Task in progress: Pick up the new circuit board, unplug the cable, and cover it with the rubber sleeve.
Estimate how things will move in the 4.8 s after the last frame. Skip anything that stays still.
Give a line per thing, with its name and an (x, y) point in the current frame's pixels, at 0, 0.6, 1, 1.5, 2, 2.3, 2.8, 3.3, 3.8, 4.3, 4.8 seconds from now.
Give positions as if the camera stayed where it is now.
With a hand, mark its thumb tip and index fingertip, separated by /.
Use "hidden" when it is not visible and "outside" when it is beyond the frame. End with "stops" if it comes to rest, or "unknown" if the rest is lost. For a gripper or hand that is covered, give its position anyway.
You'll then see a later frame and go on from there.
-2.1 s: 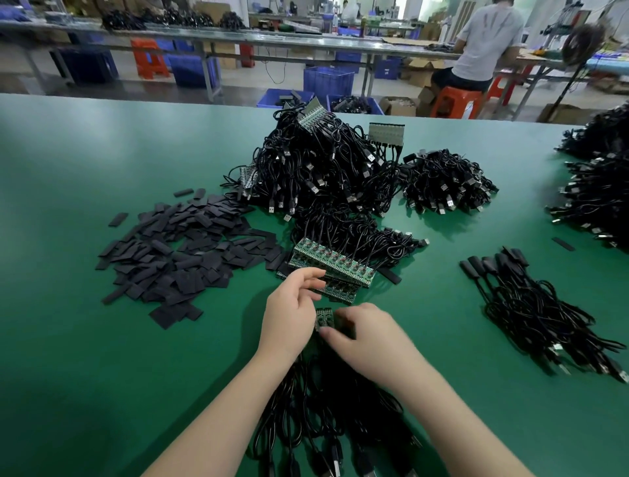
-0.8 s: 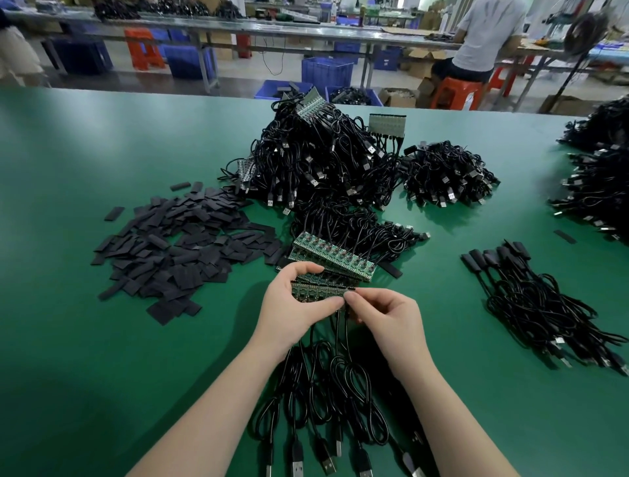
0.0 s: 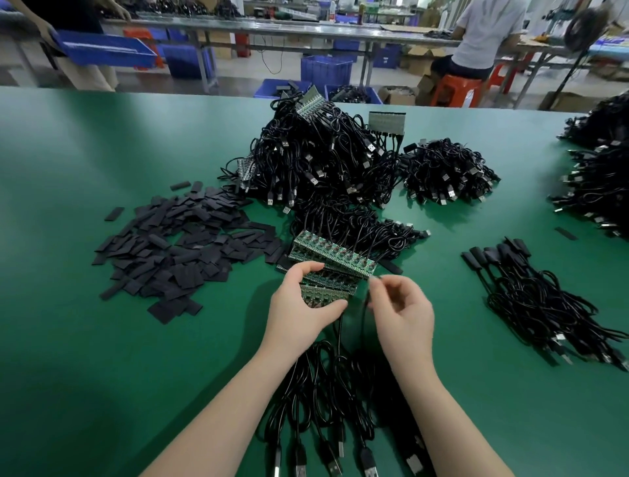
black USB cable with small circuit board: (371, 379) (319, 258) (280, 314) (266, 310) (265, 318) (264, 311) (260, 308) stops
black rubber sleeve: hidden hidden hidden hidden (258, 239) (249, 233) (343, 287) (345, 287) (346, 289) (352, 289) (354, 291)
left hand: (345, 301)/(325, 264) (242, 223)/(249, 208) (242, 234)/(246, 217) (247, 237)/(251, 233) (250, 235)/(251, 233) (235, 231)/(247, 215) (343, 292)/(354, 280) (341, 293)/(345, 281) (342, 302)/(345, 278) (338, 299)/(347, 280) (338, 298)/(349, 289)
right hand: (374, 279)/(372, 285) (401, 213)/(399, 215) (361, 306)/(364, 308) (335, 304)/(335, 303) (329, 317)/(329, 319) (334, 300)/(333, 299) (342, 300)/(343, 278) (349, 288)/(348, 289) (353, 287)/(351, 278) (344, 295)/(347, 279) (342, 297)/(344, 287)

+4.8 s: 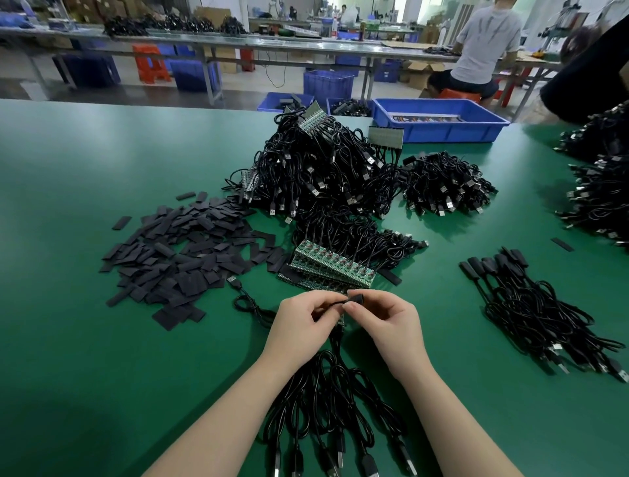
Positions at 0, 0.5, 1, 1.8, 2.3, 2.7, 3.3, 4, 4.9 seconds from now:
black rubber sleeve: (355, 299) (369, 293) (367, 294) (358, 298) (357, 298) (355, 297) (355, 298) (355, 299) (353, 303)
left hand: (339, 306)/(350, 298) (346, 329)/(347, 315) (336, 295)/(338, 292) (338, 303)/(346, 286) (335, 303)/(346, 288) (333, 297)/(336, 297) (332, 293)/(338, 294) (332, 295)/(338, 300) (335, 307)/(335, 311)
right hand: (343, 305)/(345, 295) (358, 293)/(360, 291) (355, 294)/(357, 289) (352, 298)/(356, 289) (351, 298)/(353, 291) (351, 299)/(353, 290) (350, 301)/(352, 290) (349, 302)/(350, 291) (344, 311)/(345, 295)

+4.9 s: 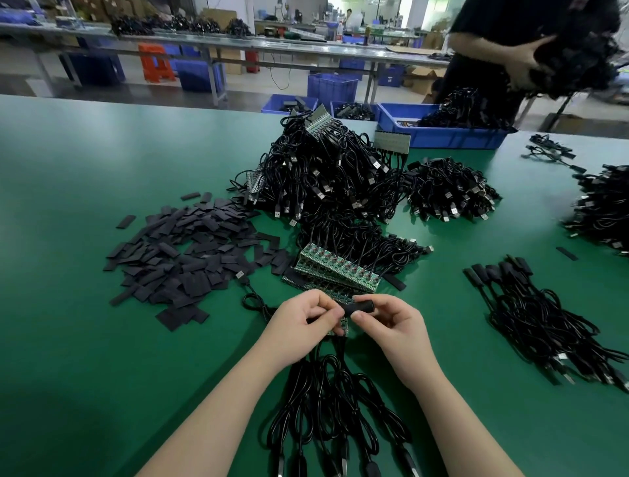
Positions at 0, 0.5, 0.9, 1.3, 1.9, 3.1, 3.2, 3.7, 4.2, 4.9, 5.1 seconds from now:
black USB cable with small circuit board: (264, 310) (265, 309) (265, 310) (265, 308) (263, 306) (265, 303) (267, 303) (269, 303) (276, 302) (271, 304) (270, 304)
black rubber sleeve: (358, 308) (364, 311) (360, 313) (358, 316) (361, 313) (358, 316) (358, 315) (361, 310) (370, 304) (364, 300) (365, 303)
left hand: (340, 311)/(340, 316) (348, 315)/(352, 312) (344, 314)/(347, 320) (342, 314)/(344, 325) (338, 317)/(347, 303) (337, 315)/(352, 294) (339, 312)/(353, 290) (345, 312)/(353, 305) (345, 314)/(356, 298) (338, 309)/(347, 297) (338, 310)/(346, 298)
right hand: (349, 316)/(351, 299) (348, 317)/(351, 310) (340, 326)/(345, 304) (342, 331)/(343, 309) (345, 323)/(350, 306) (341, 326)/(345, 307) (342, 327)/(345, 311) (343, 320)/(348, 304) (351, 313)/(355, 303) (347, 304)/(345, 299) (345, 304)/(344, 302)

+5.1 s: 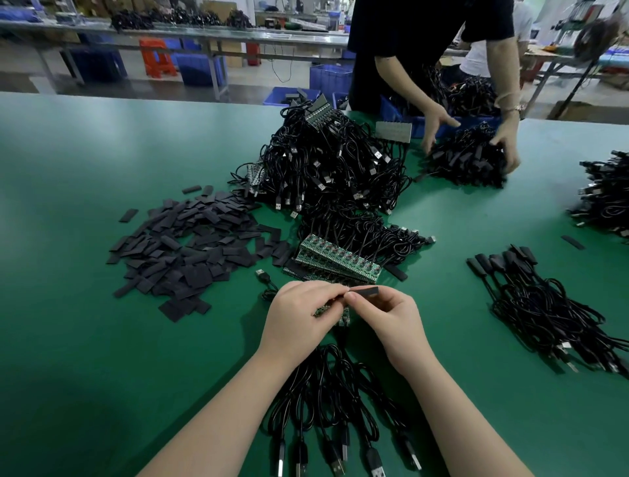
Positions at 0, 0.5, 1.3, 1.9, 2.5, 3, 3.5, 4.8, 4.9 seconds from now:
black rubber sleeve: (365, 292) (365, 289) (366, 294) (367, 290) (362, 295) (364, 295) (362, 292) (351, 284) (352, 282)
right hand: (345, 294)/(344, 291) (349, 293)/(346, 297) (346, 293)/(346, 292) (347, 292)/(350, 305) (345, 301)/(343, 295) (346, 301)/(344, 295) (346, 298)/(346, 287) (352, 296)/(363, 265) (352, 297)/(363, 265)

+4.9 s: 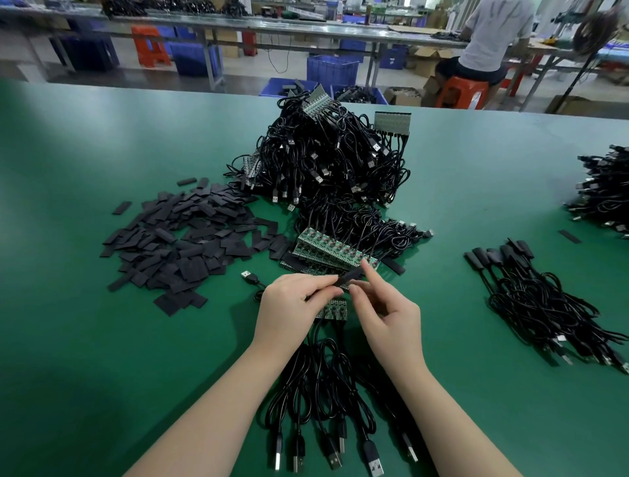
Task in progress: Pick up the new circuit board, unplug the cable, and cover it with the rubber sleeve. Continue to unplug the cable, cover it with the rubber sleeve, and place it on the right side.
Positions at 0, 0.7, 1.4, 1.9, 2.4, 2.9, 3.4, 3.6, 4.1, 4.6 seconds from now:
black USB cable with small circuit board: (261, 292) (275, 283) (430, 265) (479, 292) (503, 303) stops
black rubber sleeve: (351, 275) (359, 283) (500, 226) (458, 264) (479, 256) stops
black USB cable with small circuit board: hidden hidden (376, 388) (376, 388) (376, 388) (369, 380) (370, 380) (372, 381) (370, 382) (409, 317)
left hand: (337, 290)/(336, 276) (338, 296)/(344, 269) (334, 276)/(335, 254) (326, 275)/(334, 264) (340, 299)/(333, 294) (337, 293)/(321, 263) (343, 298)/(325, 267) (347, 299)/(324, 274) (341, 300)/(319, 280) (341, 302)/(331, 263)
right hand: (350, 291)/(361, 258) (344, 290)/(346, 309) (442, 238)/(431, 243) (457, 290)/(463, 271) (352, 306)/(359, 306) (337, 298)/(343, 300) (345, 294)/(349, 300) (348, 294)/(353, 302) (347, 297)/(351, 305) (474, 236)/(486, 237)

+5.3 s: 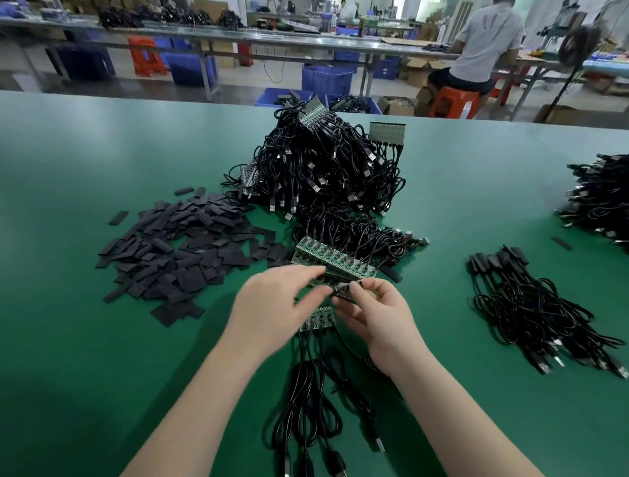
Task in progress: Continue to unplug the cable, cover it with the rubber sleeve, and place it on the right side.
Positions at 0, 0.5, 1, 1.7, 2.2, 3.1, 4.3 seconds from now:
black USB cable with small circuit board: (332, 288) (249, 336) stops
black rubber sleeve: (391, 274) (391, 274) (390, 273) (362, 288) (360, 297) (374, 292) (367, 292)
left hand: (328, 283)/(325, 264) (331, 303)/(336, 298) (330, 306)/(339, 295) (330, 294)/(333, 292) (347, 313)/(349, 292) (336, 302)/(343, 286) (332, 296)/(342, 286)
right hand: (348, 284)/(356, 286) (359, 322)/(364, 311) (389, 276)/(393, 265) (355, 293)/(358, 281) (349, 299)/(353, 286) (366, 292)/(365, 291) (359, 297)/(362, 285)

